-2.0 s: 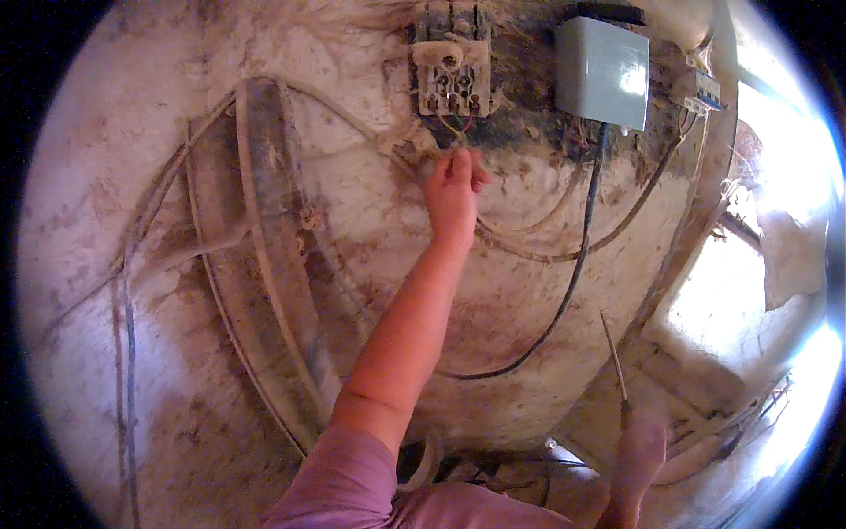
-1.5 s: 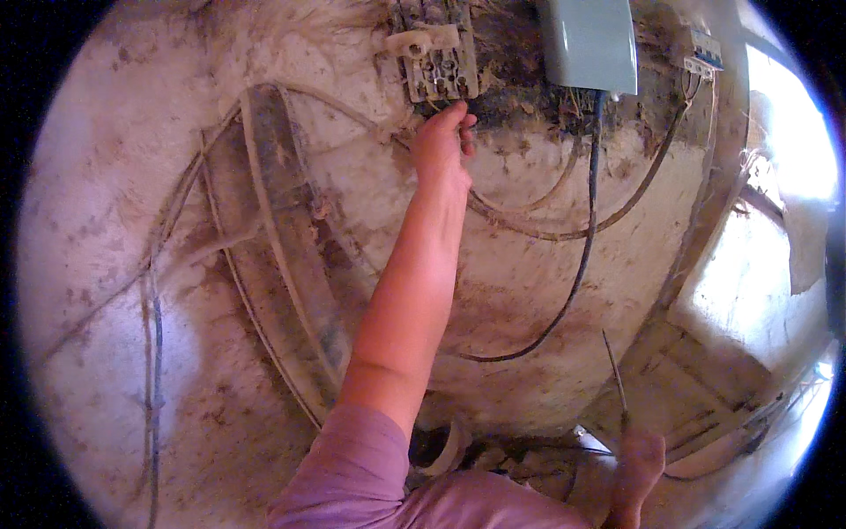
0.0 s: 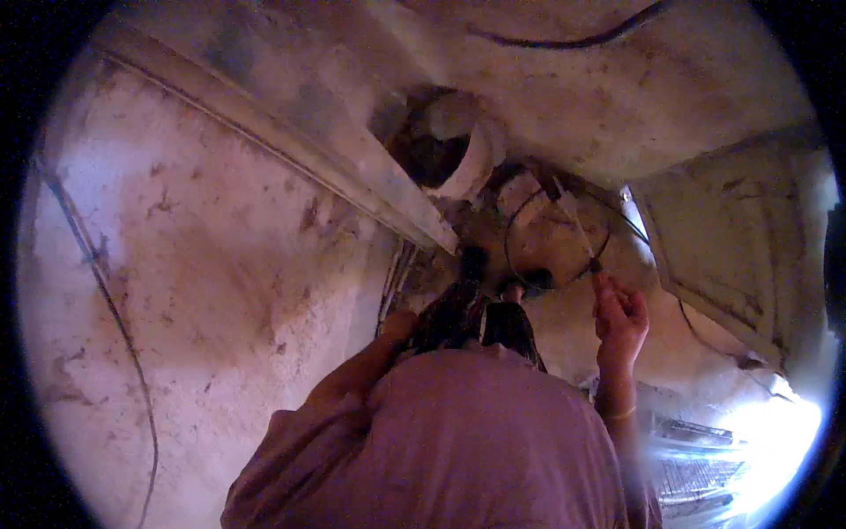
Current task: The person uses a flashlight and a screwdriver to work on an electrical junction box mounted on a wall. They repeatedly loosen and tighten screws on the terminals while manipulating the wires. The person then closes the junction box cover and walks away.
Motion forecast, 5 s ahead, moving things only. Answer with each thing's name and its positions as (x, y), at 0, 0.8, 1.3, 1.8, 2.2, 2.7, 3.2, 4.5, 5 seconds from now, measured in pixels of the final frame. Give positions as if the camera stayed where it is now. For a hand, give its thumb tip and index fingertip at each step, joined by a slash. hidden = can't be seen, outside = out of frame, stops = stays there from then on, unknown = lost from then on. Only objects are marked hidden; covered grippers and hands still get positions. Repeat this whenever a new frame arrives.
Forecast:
long screwdriver with orange handle: (590, 254) (533, 301) (572, 85) hidden hidden hidden hidden hidden hidden
left hand: (415, 323)/(412, 322) (426, 283)/(425, 285) (552, 37)/(593, 75) unknown
right hand: (608, 286)/(610, 281) (536, 310)/(538, 310) (601, 160)/(628, 126) unknown

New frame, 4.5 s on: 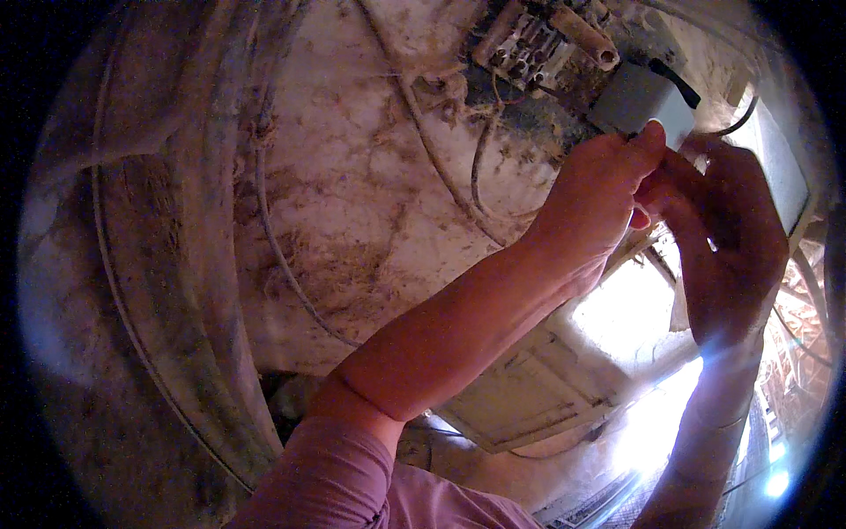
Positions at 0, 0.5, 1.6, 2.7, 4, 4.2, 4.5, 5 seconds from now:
long screwdriver with orange handle: (629, 138) (623, 145) (622, 152) (595, 285) (380, 415) (369, 419) (376, 420) (426, 419)
thin red wire at the end of a grey cable: (513, 102) (513, 102) (513, 102) (513, 102) hidden hidden (509, 102) (495, 93)
left hand: (654, 125)/(672, 181) (628, 122)/(671, 181) outside/(581, 495) (473, 168)/(477, 155) (542, 90)/(492, 92) (541, 68)/(497, 72) (496, 72)/(467, 84) (450, 76)/(430, 88)
right hand: (679, 186)/(695, 153) (687, 205)/(700, 151) (684, 192)/(708, 154) (581, 340)/(593, 328) (395, 433)/(396, 425) (390, 432)/(391, 424) (394, 432)/(394, 425) (435, 431)/(433, 425)

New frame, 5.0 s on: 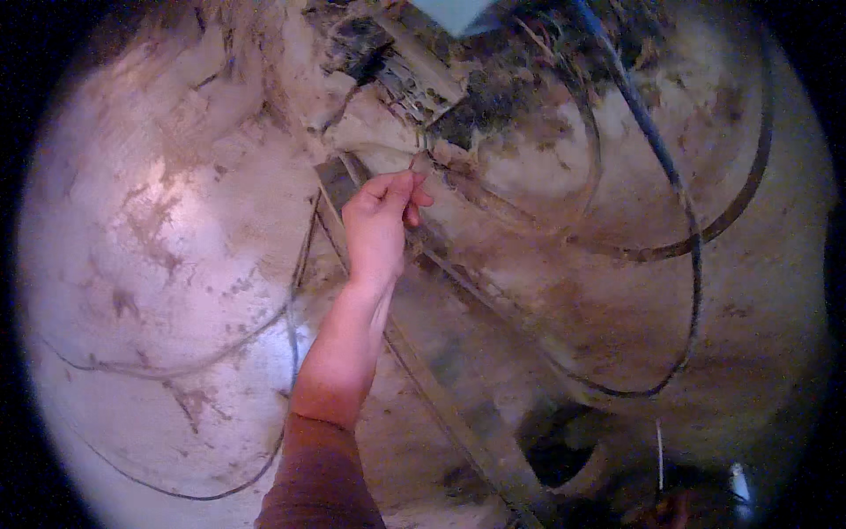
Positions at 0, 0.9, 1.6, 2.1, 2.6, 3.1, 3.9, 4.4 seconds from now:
long screwdriver with orange handle: (660, 481) (532, 311) (483, 178) (492, 180) (481, 174) (490, 168) (494, 162) (488, 170)
thin red wire at the end of a grey cable: (414, 160) (431, 133) (458, 128) (462, 133) (461, 133) (463, 122) (466, 119) (460, 117)
left hand: (405, 173)/(418, 181) (521, 340)/(565, 330) (464, 122)/(484, 140) (476, 127)/(498, 146) (461, 132)/(484, 134) (467, 124)/(487, 130) (477, 119)/(489, 128) (470, 123)/(492, 129)
right hand: (658, 499)/(664, 491) (543, 378)/(551, 364) (496, 113)/(500, 101) (488, 114)/(505, 100) (501, 101)/(509, 110) (481, 90)/(495, 99) (483, 88)/(492, 96) (485, 93)/(499, 100)

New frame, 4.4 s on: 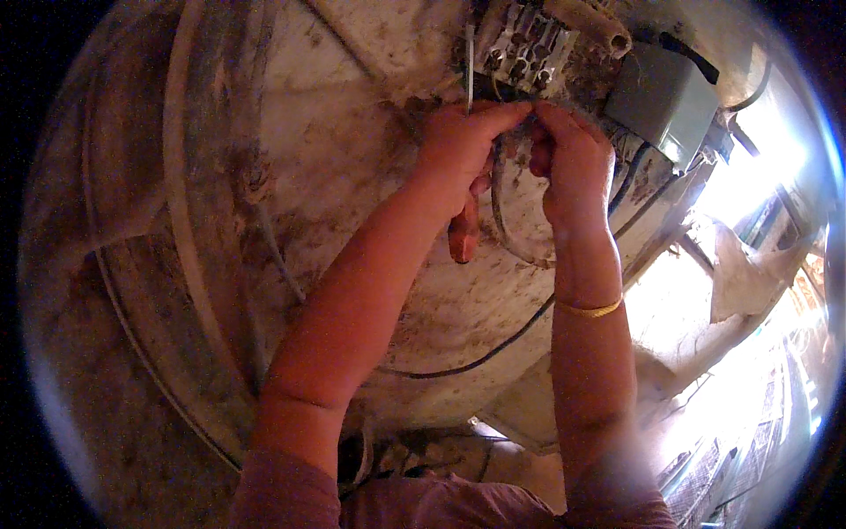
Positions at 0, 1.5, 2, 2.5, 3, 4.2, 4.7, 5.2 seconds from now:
long screwdriver with orange handle: (467, 148) (473, 155) (475, 158) (468, 148) (479, 157) (524, 400) (504, 413) (506, 419)
thin red wire at the end of a grey cable: (533, 108) (540, 118) (548, 121) (536, 120) (529, 116) (527, 106) (500, 94) (504, 89)
left hand: (522, 114)/(516, 128) (529, 113)/(514, 124) (530, 115)/(517, 123) (514, 120)/(508, 126) (516, 106)/(512, 113) (507, 107)/(497, 95) (487, 97)/(473, 90) (491, 86)/(482, 84)
right hand: (541, 106)/(536, 116) (545, 111)/(550, 111) (558, 113)/(562, 101) (534, 111)/(535, 130) (565, 126)/(562, 145) (500, 426)/(516, 419) (502, 430)/(508, 434) (500, 442)/(511, 438)

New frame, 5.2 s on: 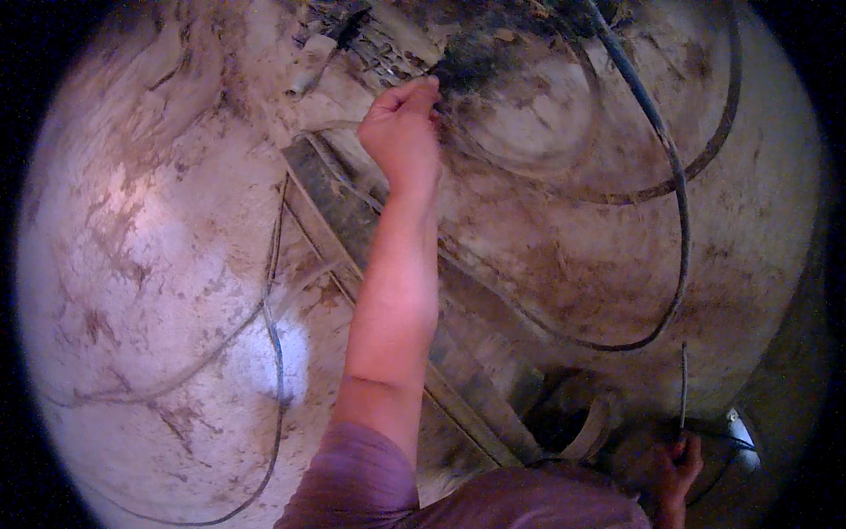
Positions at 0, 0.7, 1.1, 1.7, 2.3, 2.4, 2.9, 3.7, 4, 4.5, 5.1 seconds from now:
long screwdriver with orange handle: (683, 421) (673, 415) (647, 400) (565, 128) (490, 37) (489, 34) (482, 20) (486, 20) (499, 38) (664, 216) (676, 290)
thin red wire at the end of a grey cable: (434, 77) (438, 74) (438, 72) (439, 72) (452, 77) (452, 77) (460, 64) (460, 62) (450, 64) stops
left hand: (429, 82)/(429, 85) (431, 76)/(430, 82) (431, 76)/(433, 82) (435, 79)/(436, 85) (442, 95)/(430, 99) (445, 94)/(437, 97) (451, 78)/(463, 77) (448, 73)/(461, 76) (447, 71)/(461, 74) (451, 69)/(462, 73) (446, 68)/(453, 73)
right hand: (663, 449)/(676, 449) (656, 434)/(670, 430) (625, 429)/(646, 414) (543, 189)/(551, 179) (477, 86)/(492, 86) (475, 83)/(490, 83) (472, 67)/(488, 70) (473, 61)/(501, 63) (492, 85)/(517, 90) (627, 274)/(640, 281) (640, 336)/(650, 346)

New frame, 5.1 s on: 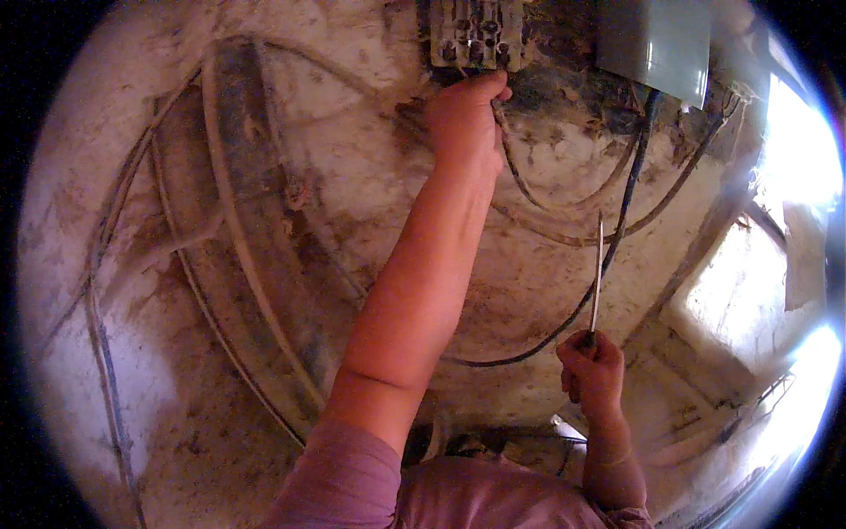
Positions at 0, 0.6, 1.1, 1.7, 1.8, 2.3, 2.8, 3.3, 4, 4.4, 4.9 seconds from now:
long screwdriver with orange handle: (595, 311) (579, 324) (642, 275) (629, 155) (627, 149) (625, 124) (610, 88) (612, 106) (626, 84) (614, 87) (608, 86)
left hand: (500, 74)/(499, 82) (502, 75)/(504, 78) (509, 75)/(513, 84) (513, 75)/(517, 81) (514, 74)/(517, 80) (516, 78)/(519, 86) (514, 76)/(517, 82) (515, 78)/(518, 87) (514, 79)/(516, 85) stops
right hand: (564, 345)/(570, 352) (556, 356)/(564, 352) (643, 337)/(660, 300) (663, 211)/(667, 181) (662, 204)/(665, 173) (669, 163)/(690, 127) (694, 126)/(687, 85) (704, 185)/(709, 151) (731, 161)/(722, 94) (693, 124)/(711, 85) (677, 118)/(698, 90)

